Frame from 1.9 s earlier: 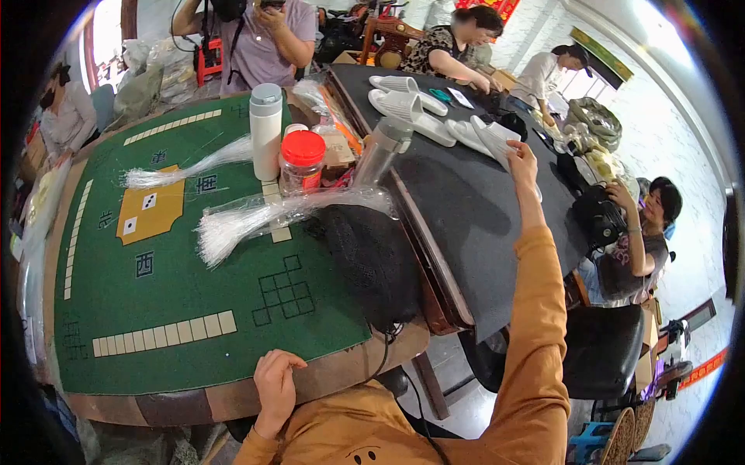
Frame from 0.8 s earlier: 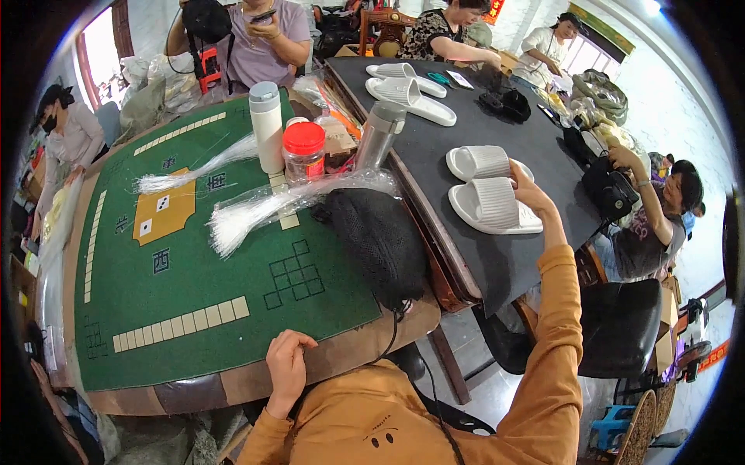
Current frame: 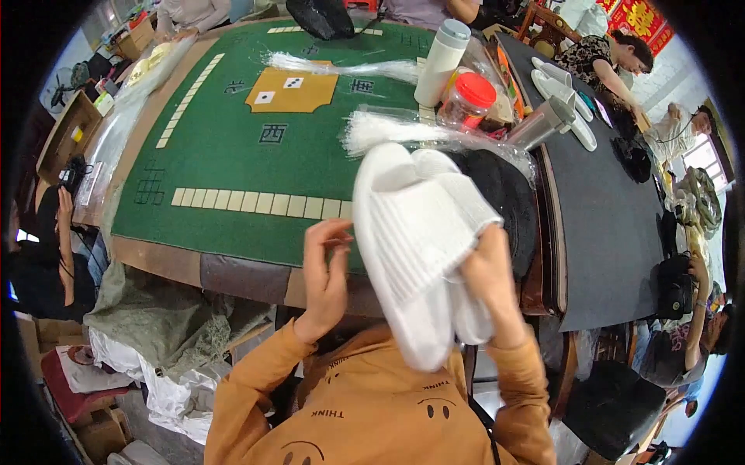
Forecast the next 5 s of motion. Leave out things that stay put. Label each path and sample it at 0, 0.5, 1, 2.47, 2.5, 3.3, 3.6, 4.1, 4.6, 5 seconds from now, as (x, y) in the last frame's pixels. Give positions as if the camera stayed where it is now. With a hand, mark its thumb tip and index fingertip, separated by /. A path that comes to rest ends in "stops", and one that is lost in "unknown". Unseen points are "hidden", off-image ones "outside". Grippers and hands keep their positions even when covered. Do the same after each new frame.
pair of white slippers: (425, 242) (384, 246) (380, 245) (380, 240) (380, 240) (379, 247) stops
left hand: (341, 249)/(345, 227) (345, 261)/(343, 224) (328, 242)/(342, 213) (375, 292)/(381, 255) (376, 293)/(381, 255) (377, 312)/(379, 276) (377, 313)/(379, 277) (379, 307)/(382, 271) (389, 300)/(397, 262) (383, 291)/(393, 266)
right hand: (446, 236)/(451, 214) (424, 249)/(426, 237) (433, 255)/(431, 215) (613, 196)/(609, 176) (617, 187)/(610, 169) (529, 110)/(525, 103) (534, 92)/(533, 95) (594, 77)/(588, 77) (643, 83)/(633, 70) (589, 97)/(575, 91)

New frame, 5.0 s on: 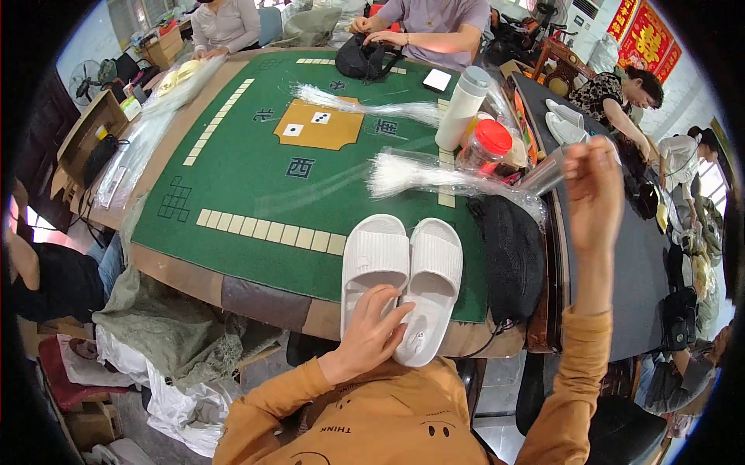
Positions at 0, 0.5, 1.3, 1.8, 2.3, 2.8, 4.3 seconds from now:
left hand: (399, 327)/(411, 305) (385, 301)/(396, 285) (380, 190)/(381, 158) (383, 188)/(388, 148) (382, 189)/(379, 152) (379, 189)/(382, 160) (418, 160)/(420, 152)
right hand: (601, 152)/(588, 147) (509, 196)/(507, 195) (447, 189)/(444, 167) (442, 182)/(446, 177) (402, 168)/(415, 168) (424, 163)/(428, 158) (433, 162)/(435, 154)

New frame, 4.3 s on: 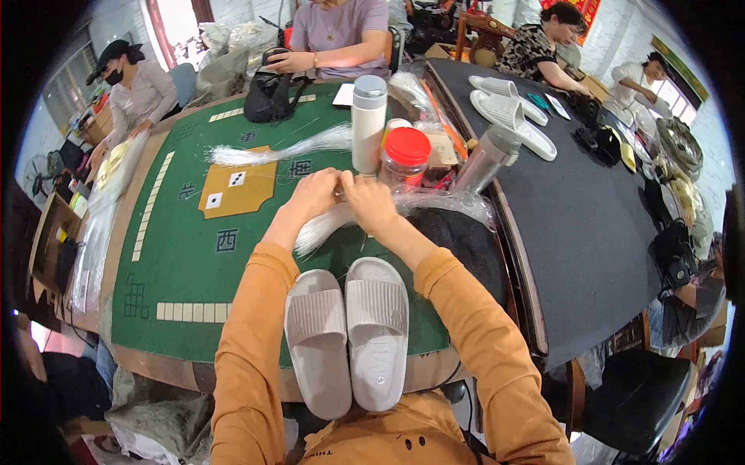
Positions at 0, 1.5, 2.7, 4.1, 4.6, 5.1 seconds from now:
thin clear plastic tie: (352, 198) (361, 289) (356, 324) (355, 289) (334, 279) (323, 288)
left hand: (336, 194)/(337, 184) (333, 286)/(337, 274) (297, 337)/(306, 321) (350, 294)/(348, 291) (334, 291)/(332, 287) (327, 290)/(326, 276)
right hand: (352, 192)/(350, 183) (414, 288)/(404, 285) (413, 320)/(399, 315) (363, 282)/(354, 283) (422, 272)/(407, 266) (538, 287)/(527, 272)

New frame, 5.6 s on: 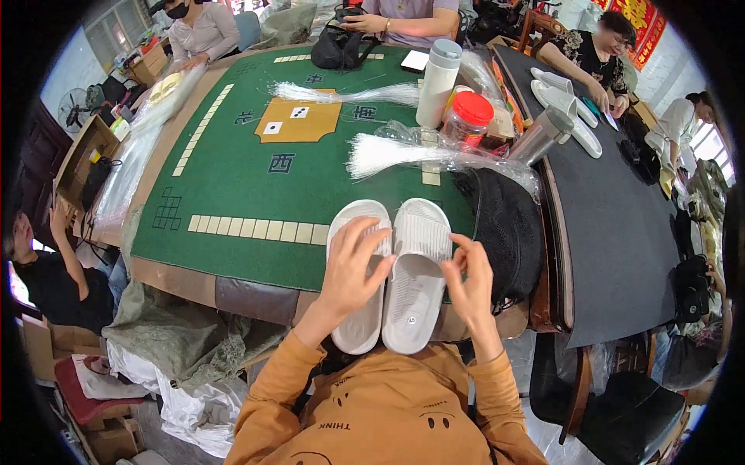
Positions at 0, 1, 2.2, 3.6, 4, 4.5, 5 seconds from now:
left hand: (386, 256)/(386, 233) (380, 182)/(382, 153) (373, 185)/(376, 155) (392, 275)/(407, 235) (395, 271)/(409, 250) (396, 266)/(402, 260) (399, 273)/(407, 266)
right hand: (448, 260)/(455, 238) (433, 264)/(448, 235) (428, 268)/(446, 236) (418, 259)/(413, 250) (410, 275)/(405, 264) (521, 263)/(516, 248) (575, 164)/(585, 163)

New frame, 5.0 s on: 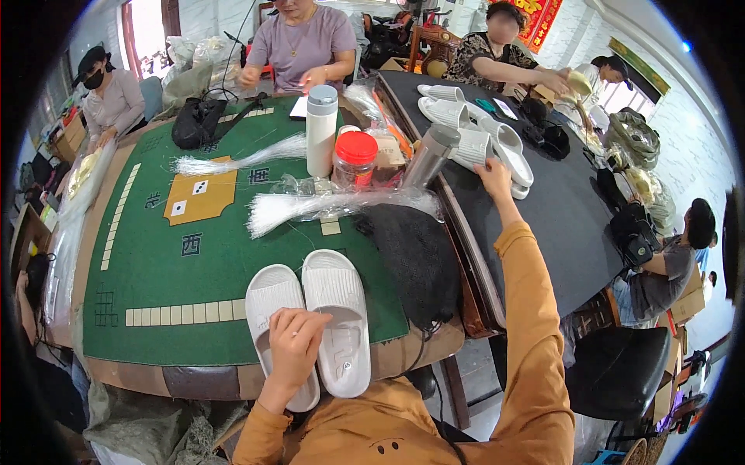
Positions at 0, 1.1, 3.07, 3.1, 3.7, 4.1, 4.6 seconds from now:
pair of white slippers: (491, 155) (490, 212) (183, 325) (184, 325) (121, 312) (123, 318) (123, 318)
thin clear plastic tie: hidden hidden hidden hidden hidden (373, 354) (315, 341)
left hand: (320, 328)/(325, 319) (363, 338)/(370, 324) (221, 333)/(204, 314) (220, 331)/(204, 312) (119, 319)/(114, 307) (170, 322)/(167, 307) (280, 354)/(282, 345)
right hand: (478, 167)/(487, 162) (504, 205)/(512, 180) (275, 372)/(246, 347) (279, 373)/(249, 349) (397, 302)/(382, 294) (389, 353)/(384, 346) (353, 345)/(351, 338)

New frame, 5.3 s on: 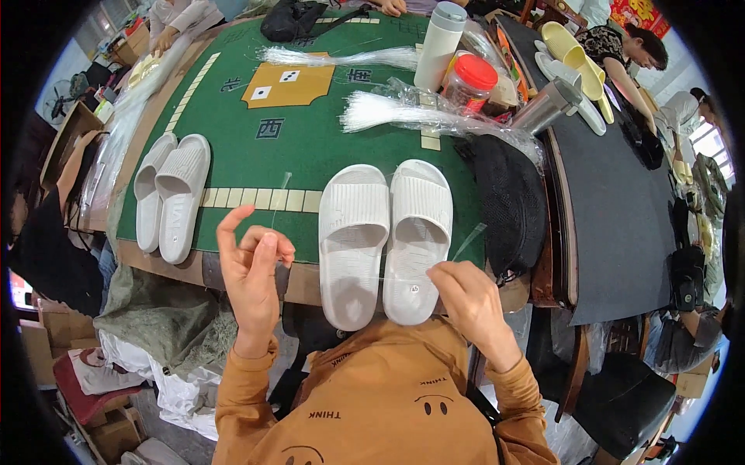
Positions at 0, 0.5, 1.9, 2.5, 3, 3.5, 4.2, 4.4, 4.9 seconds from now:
pair of white slippers: (172, 193) (172, 193) (186, 186) (186, 51) stops
pair of yellow slippers: hidden hidden hidden hidden (639, 134) (639, 134) (577, 121) (596, 124) (647, 154)
thin clear plastic tie: (361, 277) (379, 274) (439, 251) (425, 244) hidden hidden (415, 154) (472, 203) hidden
left hand: (270, 235)/(268, 209) (339, 278)/(350, 267) (184, 183)/(171, 171) (206, 127)/(206, 109) (308, 229)/(328, 205) (415, 304)/(431, 285) (447, 250)/(466, 238) (438, 242)/(448, 205) (422, 245)/(441, 209)
right hand: (441, 293)/(435, 274) (418, 301)/(409, 285) (453, 237)/(444, 239) (441, 244)/(432, 237) (470, 253)/(463, 237) (496, 259)/(492, 216) (568, 106)/(581, 100) (586, 112)/(586, 111) (659, 149)/(663, 136)

